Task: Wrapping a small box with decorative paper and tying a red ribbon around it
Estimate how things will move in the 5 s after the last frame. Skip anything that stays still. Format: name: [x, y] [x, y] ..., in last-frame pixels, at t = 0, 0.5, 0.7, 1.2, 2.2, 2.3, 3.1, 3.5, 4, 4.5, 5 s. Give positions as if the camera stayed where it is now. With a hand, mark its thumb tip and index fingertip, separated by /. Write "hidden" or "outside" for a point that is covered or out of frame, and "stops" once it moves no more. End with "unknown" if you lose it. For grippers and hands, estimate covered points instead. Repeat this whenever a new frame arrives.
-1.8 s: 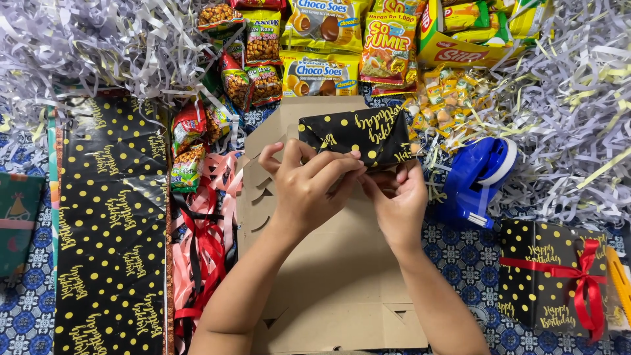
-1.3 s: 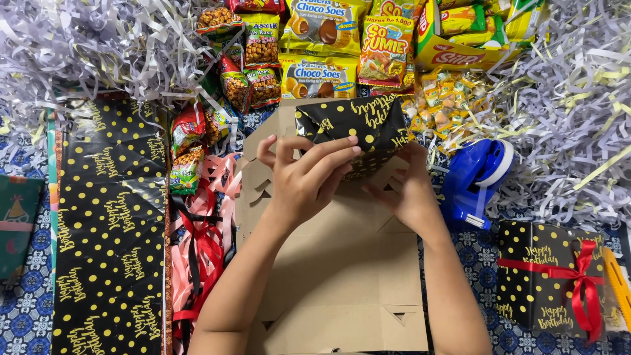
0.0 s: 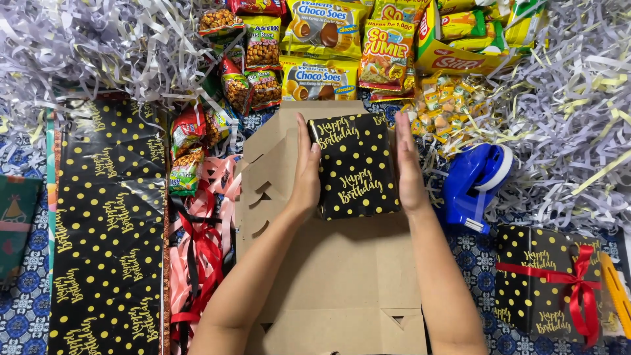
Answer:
left hand: [316, 143]/[297, 115] [321, 143]/[299, 113] [322, 146]/[300, 113] [317, 150]/[299, 116] [318, 151]/[300, 117] [318, 151]/[301, 116] [338, 159]/[350, 136] [345, 161]/[353, 130] [345, 163]/[354, 131] [345, 163]/[348, 126] [346, 164]/[344, 124]
right hand: [404, 140]/[404, 111] [388, 149]/[395, 119] [387, 150]/[394, 121] [382, 149]/[390, 117] [392, 142]/[391, 117] [380, 126]/[391, 101] [345, 102]/[340, 83] [350, 107]/[345, 94] [352, 111]/[348, 99] [359, 117]/[345, 116] [369, 118]/[345, 121]

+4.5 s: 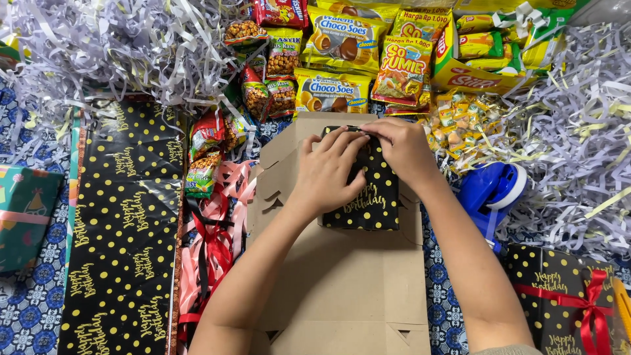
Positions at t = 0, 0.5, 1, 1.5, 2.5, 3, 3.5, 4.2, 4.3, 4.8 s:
red satin ribbon: [215, 250] [215, 250] [215, 250] [215, 250] [215, 250] [215, 250] [215, 250] [220, 237] [221, 235] [225, 226]
left hand: [360, 174]/[365, 139] [361, 175]/[361, 137] [360, 174]/[362, 142] [339, 154]/[332, 120] [331, 158]/[311, 128] [340, 162]/[324, 127] [338, 163]/[325, 129] [268, 172]/[258, 151] [253, 186]/[227, 162] [236, 187]/[238, 176]
right hand: [376, 130]/[361, 128] [385, 132]/[362, 134] [407, 125]/[389, 108] [421, 150]/[427, 125] [399, 163]/[409, 133] [406, 162]/[412, 133] [407, 162]/[411, 135] [421, 155]/[413, 139] stops

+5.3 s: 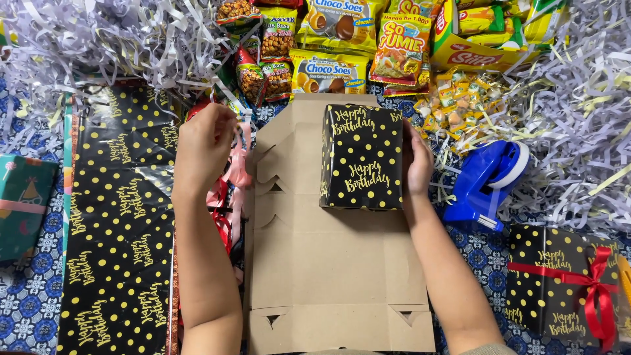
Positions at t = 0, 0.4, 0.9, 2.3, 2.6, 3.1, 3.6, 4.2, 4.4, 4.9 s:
box wrapped in black and gold birthday paper: [363, 158] [363, 157] [363, 158] [366, 156] [366, 156] [366, 155] [395, 104] [364, 151] stops
red satin ribbon: [220, 202] [220, 219] [221, 211] [388, 190] [380, 180] [375, 195] [377, 200] [279, 183] [294, 177] [278, 193]
left hand: [230, 122]/[232, 118] [214, 188]/[210, 180] [233, 172]/[221, 145] [350, 191]/[351, 190] [327, 169]/[320, 179] [331, 187]/[328, 186] [331, 187]/[328, 191] [332, 144]/[333, 155] [325, 127]/[330, 155] [329, 130]/[321, 152]
right hand: [417, 137]/[409, 121] [417, 137]/[407, 122] [416, 137]/[406, 122] [415, 180]/[422, 191] [438, 195]/[441, 203] [391, 154]/[406, 148] [416, 110]/[422, 121] [396, 154]/[395, 170] [387, 157]/[403, 157] [411, 199]/[409, 192]

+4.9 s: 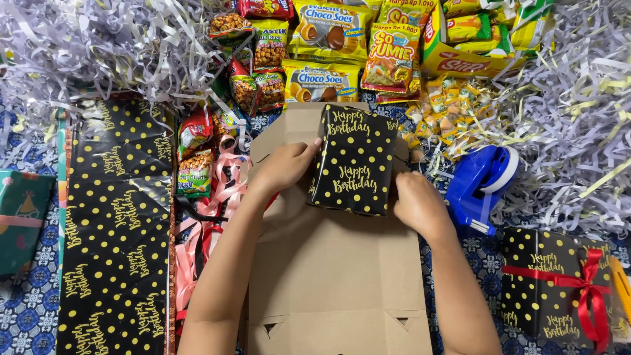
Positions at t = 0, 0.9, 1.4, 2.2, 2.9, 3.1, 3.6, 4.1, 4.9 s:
red satin ribbon: [270, 202] [396, 174] [300, 170] [298, 159] [305, 147] [318, 134] [300, 129] [344, 110] [442, 78]
left hand: [320, 138]/[313, 159] [296, 171]/[293, 169] [277, 171]/[273, 169] [263, 139]/[265, 150] [284, 132]/[291, 96] [300, 125]/[323, 97] [282, 93]/[221, 51] [359, 109]/[378, 91] [412, 89]/[426, 84]
right hand: [404, 204]/[402, 197] [409, 174]/[406, 174] [422, 169]/[420, 169] [428, 170]/[426, 168] [427, 146]/[420, 144] [432, 137]/[426, 132] [478, 113]/[474, 108] [500, 83]/[498, 78] [505, 64]/outside

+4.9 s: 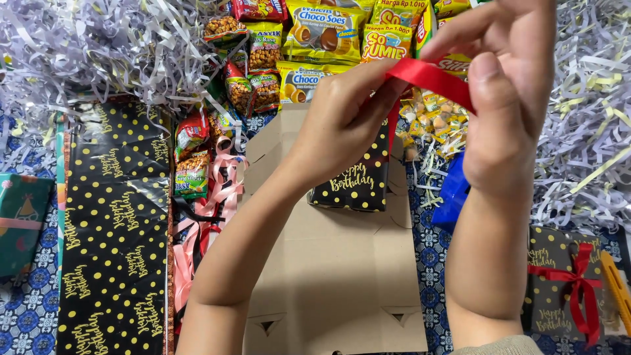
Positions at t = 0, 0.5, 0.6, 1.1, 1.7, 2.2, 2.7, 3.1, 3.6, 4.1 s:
box wrapped in black and gold birthday paper: [355, 170] [355, 170] [355, 170] [355, 170] [355, 170] [355, 170] [355, 170] [355, 170] [350, 157] [352, 160]
red satin ribbon: [424, 77] [396, 108] [392, 107] [378, 111] [386, 172] [365, 122] [348, 145] [347, 149] [351, 155] [357, 147]
left hand: [398, 88]/[411, 83] [379, 99]/[433, 67] [378, 82]/[426, 67] [383, 104]/[402, 82] [406, 139]/[416, 142] [299, 100]/[301, 102] [272, 123]/[273, 121] [283, 147]/[299, 127] [328, 156]/[325, 150] [319, 143]/[333, 136]
right hand: [477, 63]/outside [433, 55]/[429, 52] [428, 60]/[440, 54] [387, 118]/[381, 102] [431, 88]/[402, 59] [477, 94]/[478, 112] [411, 131]/[423, 144] [408, 150]/[395, 126] [386, 158]/[383, 154] [383, 147]/[384, 147]

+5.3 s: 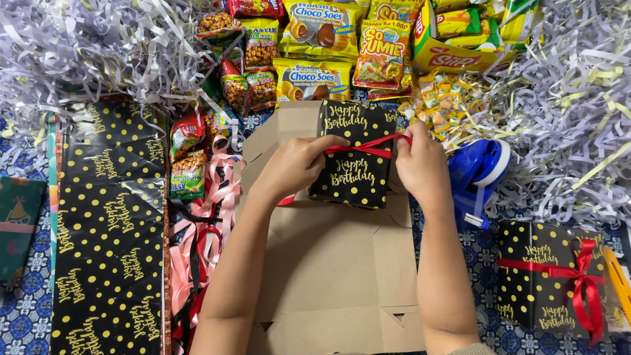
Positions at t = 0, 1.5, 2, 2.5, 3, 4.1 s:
left hand: [320, 154]/[347, 142] [310, 133]/[308, 141] [309, 137]/[342, 138] stops
right hand: [402, 141]/[404, 143] [386, 140]/[391, 142] [391, 143]/[393, 142] [396, 159]/[392, 149] [398, 158]/[394, 152] [396, 141]/[394, 138]

